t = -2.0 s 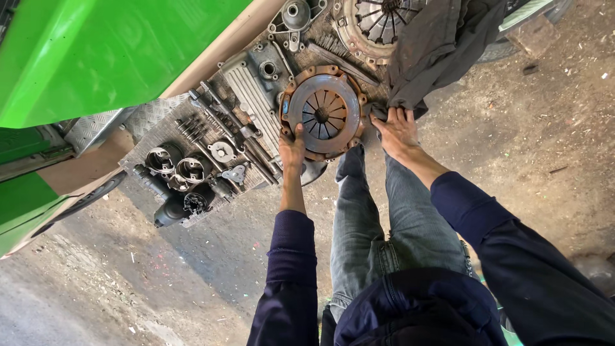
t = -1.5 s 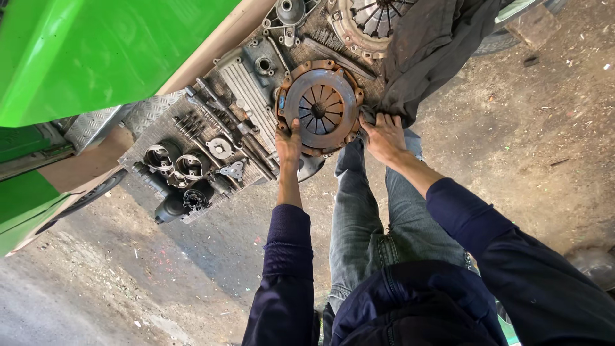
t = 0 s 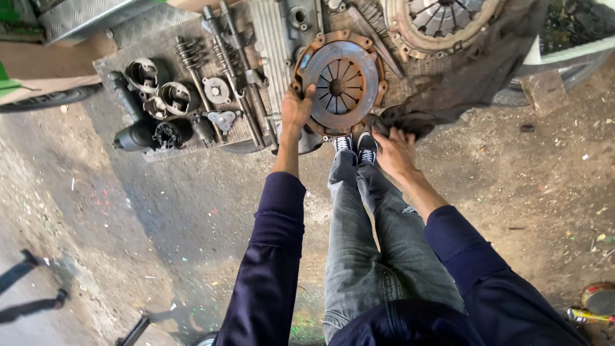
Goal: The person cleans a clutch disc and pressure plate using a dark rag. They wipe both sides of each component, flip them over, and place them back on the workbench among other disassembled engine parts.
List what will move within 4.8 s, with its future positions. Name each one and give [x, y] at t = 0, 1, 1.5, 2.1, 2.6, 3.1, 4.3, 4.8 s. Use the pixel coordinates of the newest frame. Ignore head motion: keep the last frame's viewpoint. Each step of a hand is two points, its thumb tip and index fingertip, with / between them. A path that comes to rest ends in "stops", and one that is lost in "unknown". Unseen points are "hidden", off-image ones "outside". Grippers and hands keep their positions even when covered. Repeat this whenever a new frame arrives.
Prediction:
rusty clutch pressure plate: [336, 86] [336, 85] [338, 82] [347, 81] [354, 85] [348, 71] [348, 67] [351, 77]
dark rag: [466, 77] [429, 108] [374, 113] [366, 120] [359, 107] [335, 72] [330, 101] [393, 88]
left hand: [314, 86]/[298, 89] [315, 85]/[300, 89] [314, 90]/[302, 93] [324, 89]/[311, 100] [311, 89]/[311, 84] [303, 75]/[306, 75] [296, 72]/[303, 81] [311, 78]/[306, 85]
right hand: [381, 146]/[372, 128] [384, 126]/[374, 108] [382, 133]/[365, 112] [358, 144]/[342, 134] [338, 123]/[338, 114] [324, 89]/[329, 75] [321, 123]/[324, 108] [380, 97]/[387, 91]

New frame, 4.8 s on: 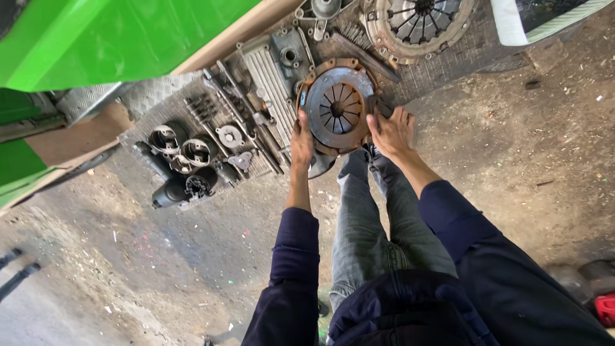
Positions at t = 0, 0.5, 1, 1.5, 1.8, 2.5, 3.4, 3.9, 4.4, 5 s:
dark rag: [378, 108] [387, 102] [372, 104] [365, 124] [365, 107] [361, 112] [345, 101] [349, 100] [372, 118] [368, 115]
right hand: [367, 119]/[373, 111] [361, 114]/[369, 108] [354, 127]/[361, 110] [332, 142]/[333, 126] [328, 113]/[333, 99] [323, 124]/[324, 108] [327, 116]/[334, 101] [332, 113]/[346, 102] [379, 99]/[369, 108] [365, 122]/[374, 109]

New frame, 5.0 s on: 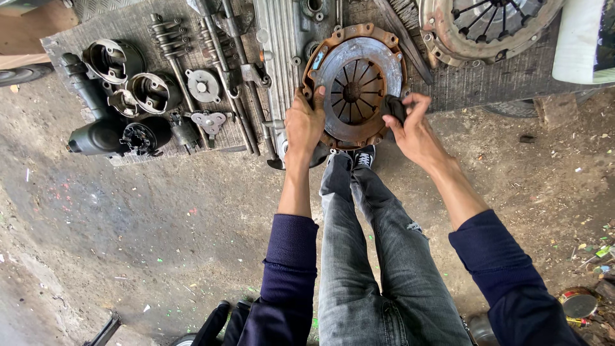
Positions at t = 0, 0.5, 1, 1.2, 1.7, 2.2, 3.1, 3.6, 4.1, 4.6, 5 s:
dark rag: [395, 110] [383, 104] [365, 89] [358, 105] [350, 106] [361, 101] [356, 107] [355, 102] [365, 94] [373, 77] [367, 78]
left hand: [321, 92]/[311, 106] [322, 91]/[311, 104] [322, 89]/[310, 100] [319, 88]/[308, 94] [319, 84]/[305, 93] [318, 84]/[306, 92] [320, 86]/[308, 98] [318, 86]/[311, 99] [325, 94]/[289, 80] [327, 98]/[288, 73] [297, 94]/[286, 74]
right hand: [390, 117]/[403, 105] [345, 104]/[344, 92] [345, 103]/[343, 90] [356, 120]/[349, 110] [355, 123]/[345, 114] [365, 114]/[359, 107] [385, 113]/[357, 114] [374, 115]/[354, 109] [370, 110]/[357, 102] [375, 81]/[368, 65] [372, 82]/[369, 79]

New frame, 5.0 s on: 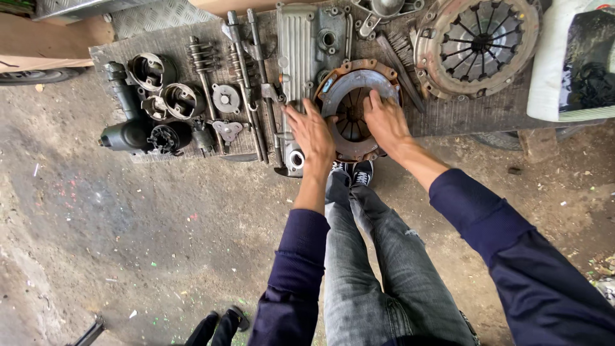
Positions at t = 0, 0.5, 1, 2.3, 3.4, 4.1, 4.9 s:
rusty clutch pressure plate: [357, 111] [359, 109] [356, 110] [361, 107] [362, 107] [364, 104] [367, 95]
dark rag: [371, 104] [368, 100] [356, 129] [356, 121] [372, 106] [405, 115] [380, 97]
left hand: [308, 112]/[300, 95] [328, 115]/[309, 97] [326, 115]/[308, 97] [319, 107]/[310, 95] [322, 117]/[297, 91] [325, 117]/[300, 92] [325, 95]/[292, 85]
right hand: [375, 107]/[372, 105] [379, 107]/[372, 94] [360, 130]/[363, 124] [355, 116]/[356, 112] [377, 112]/[369, 97] [396, 126]/[401, 120] [374, 118]/[375, 120]

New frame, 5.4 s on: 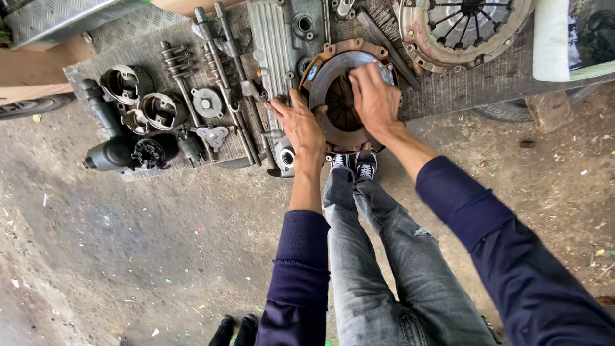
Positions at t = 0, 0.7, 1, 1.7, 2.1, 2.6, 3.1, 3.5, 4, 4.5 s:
rusty clutch pressure plate: [348, 96] [348, 100] [349, 96] [349, 96] [348, 96] [355, 93] [355, 93] [355, 93] [355, 93] [336, 91]
dark rag: [357, 88] [343, 117] [367, 124] [349, 117] [371, 122] [417, 151] [511, 159] outside outside outside
left hand: [315, 105]/[292, 85] [302, 108]/[291, 88] [313, 104]/[293, 88] [320, 103]/[293, 88] [312, 105]/[291, 89] [359, 157]/[334, 121] [454, 163]/[455, 121] outside [390, 60]/[364, 52] [314, 90]/[281, 96]
right hand: [352, 84]/[353, 81] [345, 128]/[343, 125] [360, 128]/[359, 125] [343, 122]/[346, 117] [367, 121]/[371, 119] [447, 124]/[447, 122] [525, 212]/[599, 149] outside outside [609, 1]/outside

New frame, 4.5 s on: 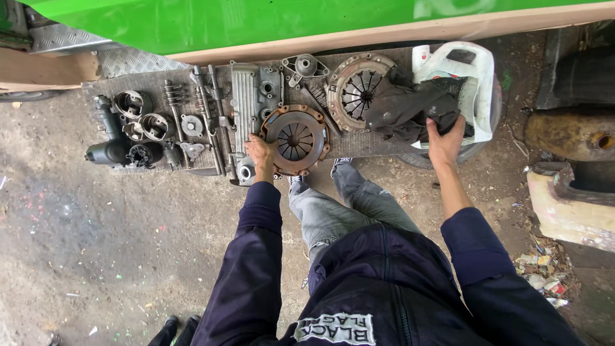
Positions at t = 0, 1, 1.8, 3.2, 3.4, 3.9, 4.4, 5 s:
rusty clutch pressure plate: [294, 140] [320, 135] [321, 128] [310, 138] [310, 141] [310, 135] stops
dark rag: [413, 110] [422, 101] [429, 99] [384, 131] [383, 134] [382, 130] [377, 124] [374, 109]
left hand: [278, 138]/[254, 139] [311, 138]/[293, 116] [309, 138]/[329, 125] [307, 156]/[314, 127] [322, 145]/[289, 134] [319, 136]/[297, 131] [320, 138]/[299, 130] [311, 139]/[291, 128]
right hand: [428, 120]/[450, 113] [435, 117]/[449, 115] [435, 123]/[460, 112] [335, 168]/[353, 135] [332, 169]/[344, 139] [360, 156]/[372, 131] [388, 146]/[401, 124] [372, 131]/[378, 124]

